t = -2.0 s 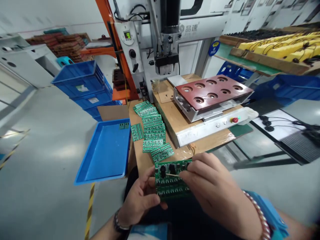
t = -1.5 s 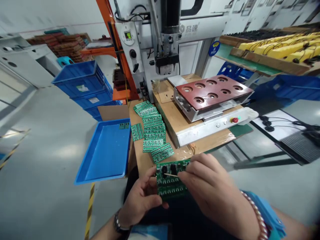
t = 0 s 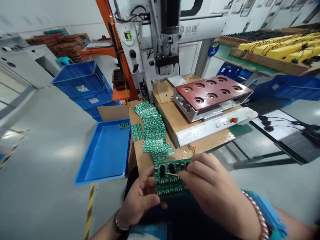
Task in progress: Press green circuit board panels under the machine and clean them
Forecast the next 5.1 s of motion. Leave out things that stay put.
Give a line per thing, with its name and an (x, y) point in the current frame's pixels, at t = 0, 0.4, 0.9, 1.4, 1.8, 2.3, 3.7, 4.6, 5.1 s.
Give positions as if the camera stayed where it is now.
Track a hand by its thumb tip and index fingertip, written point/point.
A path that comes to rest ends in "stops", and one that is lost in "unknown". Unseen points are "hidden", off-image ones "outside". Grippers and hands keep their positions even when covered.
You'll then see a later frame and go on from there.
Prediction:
green circuit board panel with black blobs: (174, 179) (173, 179) (173, 179) (173, 179) (174, 179) (173, 179) (173, 180) (170, 174) (158, 157)
thin wooden stick: (173, 174) (173, 175) (172, 174) (172, 176) (174, 172) (173, 174) (173, 174) (169, 176) (201, 98)
left hand: (157, 199)/(157, 167) (157, 199)/(157, 167) (158, 198)/(157, 167) (157, 198)/(157, 167) (158, 199)/(157, 168) (158, 200)/(158, 168) (158, 199)/(158, 167) (154, 189)/(153, 163) (144, 167)/(139, 153)
right hand: (187, 180)/(181, 182) (189, 180)/(181, 183) (188, 179)/(182, 182) (187, 180)/(182, 184) (189, 175)/(183, 179) (189, 177)/(182, 181) (187, 179)/(182, 183) (182, 175)/(184, 185) (200, 98)/(201, 98)

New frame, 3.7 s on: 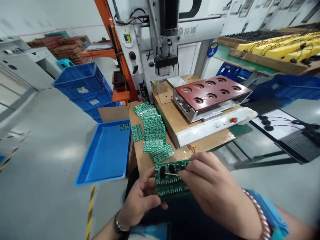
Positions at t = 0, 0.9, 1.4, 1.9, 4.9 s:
green circuit board panel with black blobs: (174, 180) (170, 174) (158, 156) hidden (114, 127)
thin wooden stick: (173, 174) (169, 176) (200, 96) (203, 91) (204, 91)
left hand: (158, 200)/(158, 168) (154, 190)/(153, 164) (144, 168)/(139, 154) unknown
right hand: (186, 179)/(182, 183) (182, 176)/(184, 185) (199, 99)/(200, 98) (204, 91)/(206, 90) (206, 189)/(205, 185)

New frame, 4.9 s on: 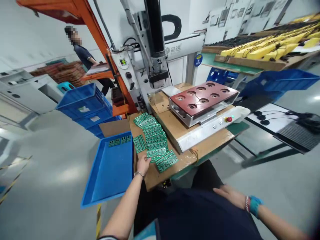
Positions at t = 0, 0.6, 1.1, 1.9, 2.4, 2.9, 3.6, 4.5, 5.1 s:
green circuit board panel: (157, 153) (147, 140) (168, 93) (174, 82) (175, 80) stops
left hand: (149, 156)/(148, 153) (135, 150)/(135, 149) (153, 106)/(154, 105) (163, 90)/(164, 89) (164, 89)/(165, 88) stops
right hand: (216, 193)/(214, 189) (217, 140)/(218, 136) (206, 134)/(211, 128) (207, 138)/(212, 131) stops

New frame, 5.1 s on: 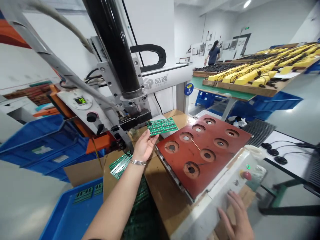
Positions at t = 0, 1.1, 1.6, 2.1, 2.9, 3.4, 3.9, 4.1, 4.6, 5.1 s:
green circuit board panel: (162, 126) (161, 125) (157, 127) (156, 127) (156, 127) (156, 129) stops
left hand: (149, 130)/(150, 129) (147, 129)/(149, 127) (143, 132)/(144, 130) (141, 132)/(143, 131) (142, 133)/(143, 132) (143, 135)/(143, 135) stops

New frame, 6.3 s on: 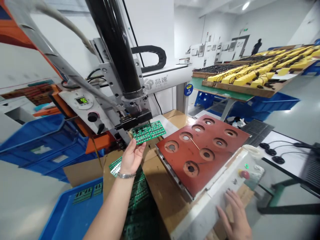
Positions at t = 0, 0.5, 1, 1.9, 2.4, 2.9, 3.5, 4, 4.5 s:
green circuit board panel: (150, 132) (148, 131) (148, 131) (147, 130) (148, 130) (145, 134) stops
left hand: (135, 140)/(136, 138) (133, 140)/(134, 138) (134, 138)/(134, 137) (133, 138)/(133, 137) (134, 137)/(135, 135) (131, 142)/(131, 140) stops

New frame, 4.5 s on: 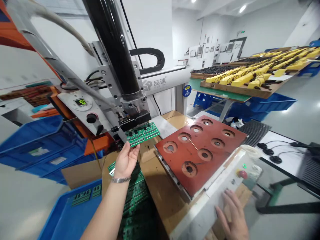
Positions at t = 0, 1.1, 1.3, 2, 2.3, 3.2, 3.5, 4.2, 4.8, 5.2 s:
green circuit board panel: (143, 135) (141, 134) (140, 133) (129, 168) (146, 190) (155, 184) stops
green circuit board panel: hidden hidden hidden outside outside outside outside outside (108, 238) (151, 146)
left hand: (128, 143)/(129, 142) (127, 143)/(128, 141) (126, 143)/(127, 141) (117, 178)/(118, 175) (130, 194)/(131, 191) (144, 190)/(146, 184) (137, 215)/(139, 208) outside outside (139, 152)/(140, 147)

